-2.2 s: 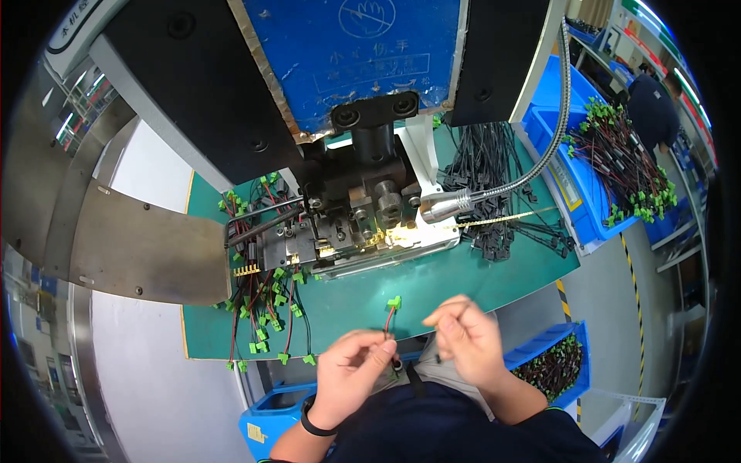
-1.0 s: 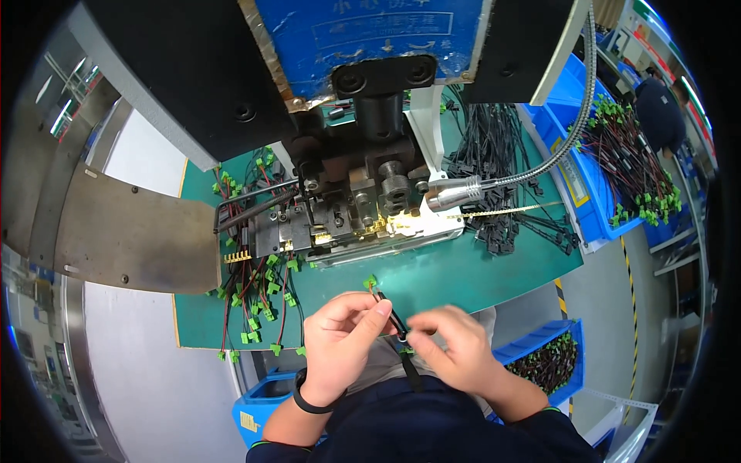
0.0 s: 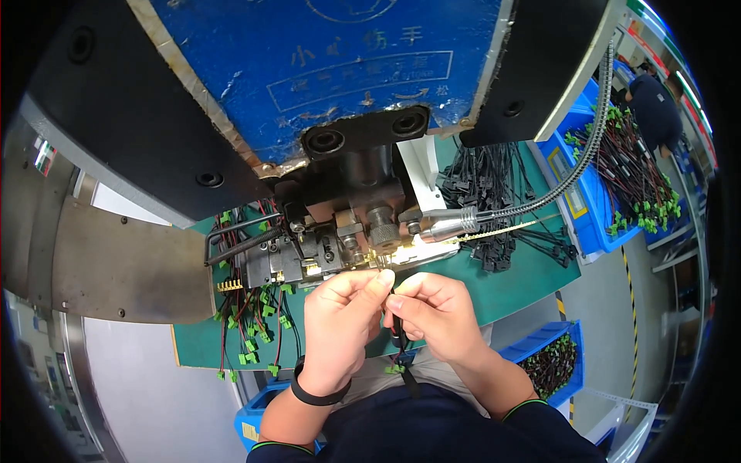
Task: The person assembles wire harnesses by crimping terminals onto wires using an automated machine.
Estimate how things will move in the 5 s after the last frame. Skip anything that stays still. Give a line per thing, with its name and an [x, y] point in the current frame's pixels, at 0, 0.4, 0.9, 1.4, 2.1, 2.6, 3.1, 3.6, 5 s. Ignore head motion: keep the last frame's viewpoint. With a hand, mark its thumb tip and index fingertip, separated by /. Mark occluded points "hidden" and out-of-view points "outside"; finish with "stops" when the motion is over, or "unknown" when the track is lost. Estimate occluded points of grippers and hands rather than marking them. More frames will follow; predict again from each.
red and black wire harness with green connectors: [397, 336] [395, 341] [395, 341] [396, 338] [642, 146] hidden hidden hidden hidden
left hand: [383, 273]/[392, 280] [383, 269]/[382, 297] [380, 268]/[369, 306] [387, 275]/[381, 298] [407, 318]/[405, 309] [401, 316]/[400, 310] [255, 342]/[243, 333] [258, 311]/[245, 297] [169, 283]/[173, 267]
right hand: [395, 300]/[393, 306] [398, 295]/[397, 304] [398, 296]/[398, 305] [404, 308]/[412, 294] [647, 146]/[654, 146] [536, 266]/[546, 251] [534, 251]/[541, 249] [493, 266]/[509, 238] [524, 251]/[530, 251]

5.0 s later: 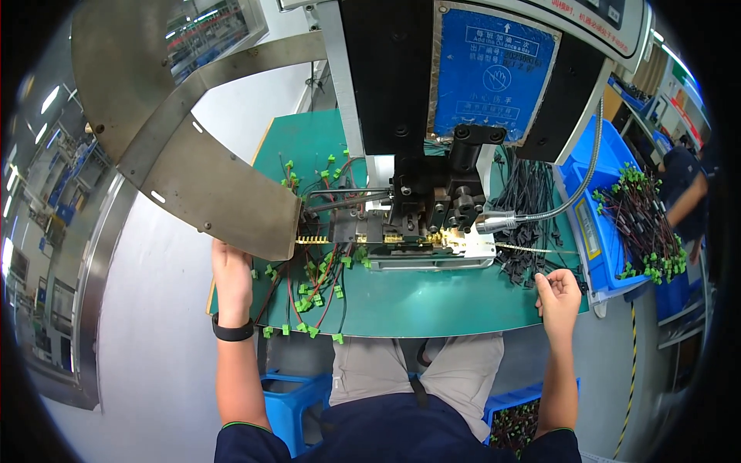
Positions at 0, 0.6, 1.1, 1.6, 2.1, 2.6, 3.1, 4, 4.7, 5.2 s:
red and black wire harness with green connectors: hidden hidden hidden [226, 258] [270, 369] [427, 346] [426, 332] [432, 339] [434, 339] [437, 333]
black wire with black plug: [544, 273] [504, 339] [490, 346] [448, 347] [457, 364] [454, 300] [447, 326] [464, 327] [441, 337] [444, 322]
left hand: [234, 233]/[240, 222] [271, 254]/[271, 240] [299, 243]/[291, 232] [222, 255]/[232, 260] [265, 373]/[287, 361] [420, 366]/[421, 341] [432, 325]/[433, 317] [420, 317]/[424, 310] [426, 314]/[430, 309] [437, 314]/[434, 309]
right hand: [543, 277]/[548, 279] [495, 356]/[488, 339] [491, 357]/[473, 354] [460, 370]/[450, 368] [460, 377]/[452, 371] [445, 327]/[437, 321] [425, 337]/[426, 327] [459, 332]/[445, 330] [439, 351]/[440, 342] [446, 308]/[447, 300]

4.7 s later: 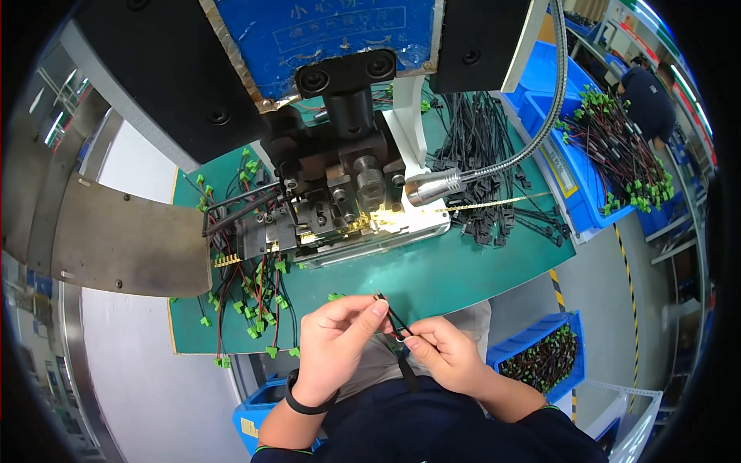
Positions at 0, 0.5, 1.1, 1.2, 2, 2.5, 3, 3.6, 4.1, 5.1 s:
red and black wire harness with green connectors: [397, 337] [398, 330] [391, 314] [389, 312] [385, 308] [383, 309] [457, 360] [626, 132] hidden hidden
black wire with black plug: [406, 329] [403, 315] [388, 294] [386, 292] [387, 285] [385, 286] [430, 333] hidden hidden hidden
left hand: [380, 311]/[384, 303] [393, 308]/[389, 303] [375, 251]/[381, 255] [373, 250]/[379, 254] [369, 238]/[363, 271] [366, 239]/[359, 271] [388, 307]/[393, 305] [390, 306]/[388, 299] [386, 310]/[386, 305] [203, 312]/[202, 310]
right hand: [410, 343]/[409, 332] [402, 299]/[401, 288] [385, 277]/[382, 280] [384, 273]/[382, 277] [389, 261]/[386, 270] [386, 262]/[382, 270] [442, 353]/[428, 351] [623, 131]/[632, 117] [506, 228]/[515, 218] [462, 332]/[454, 323]

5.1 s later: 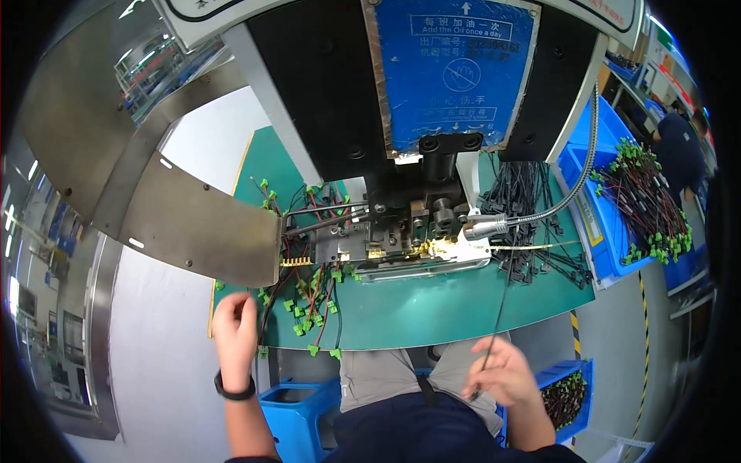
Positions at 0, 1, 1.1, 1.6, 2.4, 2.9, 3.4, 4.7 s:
red and black wire harness with green connectors: hidden hidden hidden hidden [391, 359] [432, 346] [440, 344] [443, 332]
black wire with black plug: [491, 344] [457, 356] [454, 354] [461, 353] [441, 342] [450, 318] [439, 327] [442, 308]
left hand: [255, 301]/[254, 299] [247, 324]/[249, 323] [251, 321]/[250, 318] [257, 270]/[257, 269] [383, 335]/[395, 321] [428, 343]/[429, 328] [422, 318]/[426, 309] [438, 296]/[438, 295]
right hand: [488, 355]/[483, 347] [451, 367]/[439, 370] [447, 365]/[436, 369] [455, 366]/[442, 372] [449, 359]/[437, 349] [438, 327]/[436, 322] [445, 342]/[445, 328] [445, 311]/[440, 308]

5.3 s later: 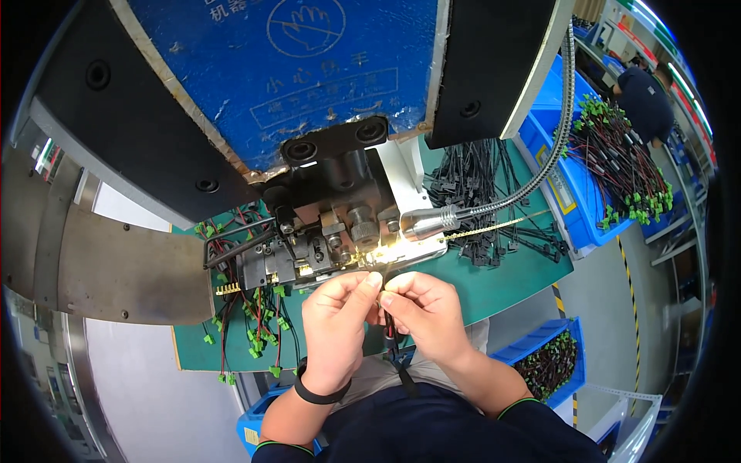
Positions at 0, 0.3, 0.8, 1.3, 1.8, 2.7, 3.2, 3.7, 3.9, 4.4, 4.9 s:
red and black wire harness with green connectors: [390, 330] [386, 334] [383, 333] [383, 332] [382, 324] [624, 138] hidden hidden hidden hidden hidden
black wire with black plug: hidden hidden hidden hidden hidden hidden [511, 188] [505, 182] [508, 183] [517, 162] [577, 239]
left hand: [372, 281]/[377, 280] [370, 272]/[376, 288] [367, 268]/[370, 288] [367, 269]/[370, 290] [367, 270]/[366, 289] [374, 315]/[378, 309] [372, 316]/[376, 311] [420, 457]/[426, 448] outside outside outside
right hand: [386, 296]/[384, 299] [385, 291]/[385, 297] [385, 288]/[386, 297] [387, 290]/[389, 297] [384, 301]/[390, 293] [624, 131]/[632, 121] [517, 174]/[520, 175] [509, 161]/[514, 173] [511, 159]/[508, 163] [518, 148]/[517, 134] [575, 263]/[569, 224]

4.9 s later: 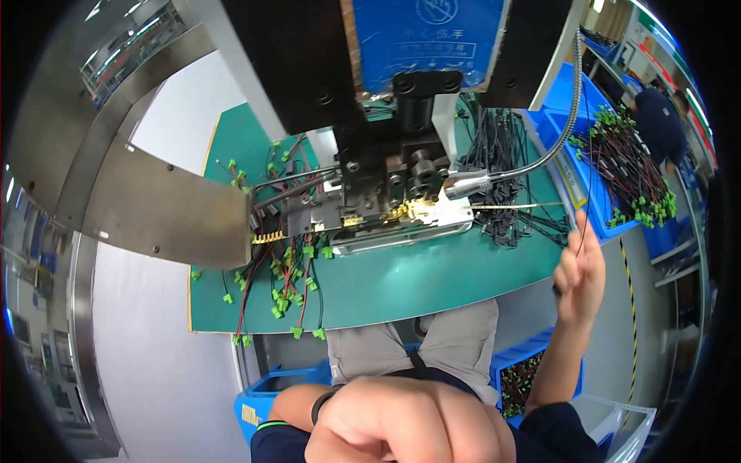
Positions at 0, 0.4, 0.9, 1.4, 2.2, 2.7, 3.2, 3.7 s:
black wire with black plug: [585, 226] [568, 289] [435, 311] [355, 317] [335, 377] [323, 409] [349, 426] [361, 356]
red and black wire harness with green connectors: hidden hidden hidden [308, 328] [272, 342] [272, 343] [299, 363] [264, 384]
left hand: outside [355, 395]/[358, 394] [251, 256]/[249, 247] [294, 324]/[296, 315] [233, 297]/[224, 293] [231, 267]/[224, 256] [282, 353]/[288, 345] [250, 358]/[248, 355]
right hand: [583, 247]/[578, 213] [568, 292]/[557, 289] [449, 335]/[444, 331] [363, 342]/[355, 327] [319, 363]/[317, 341] [324, 414]/[323, 403] [363, 427]/[358, 416] [373, 373]/[368, 373]

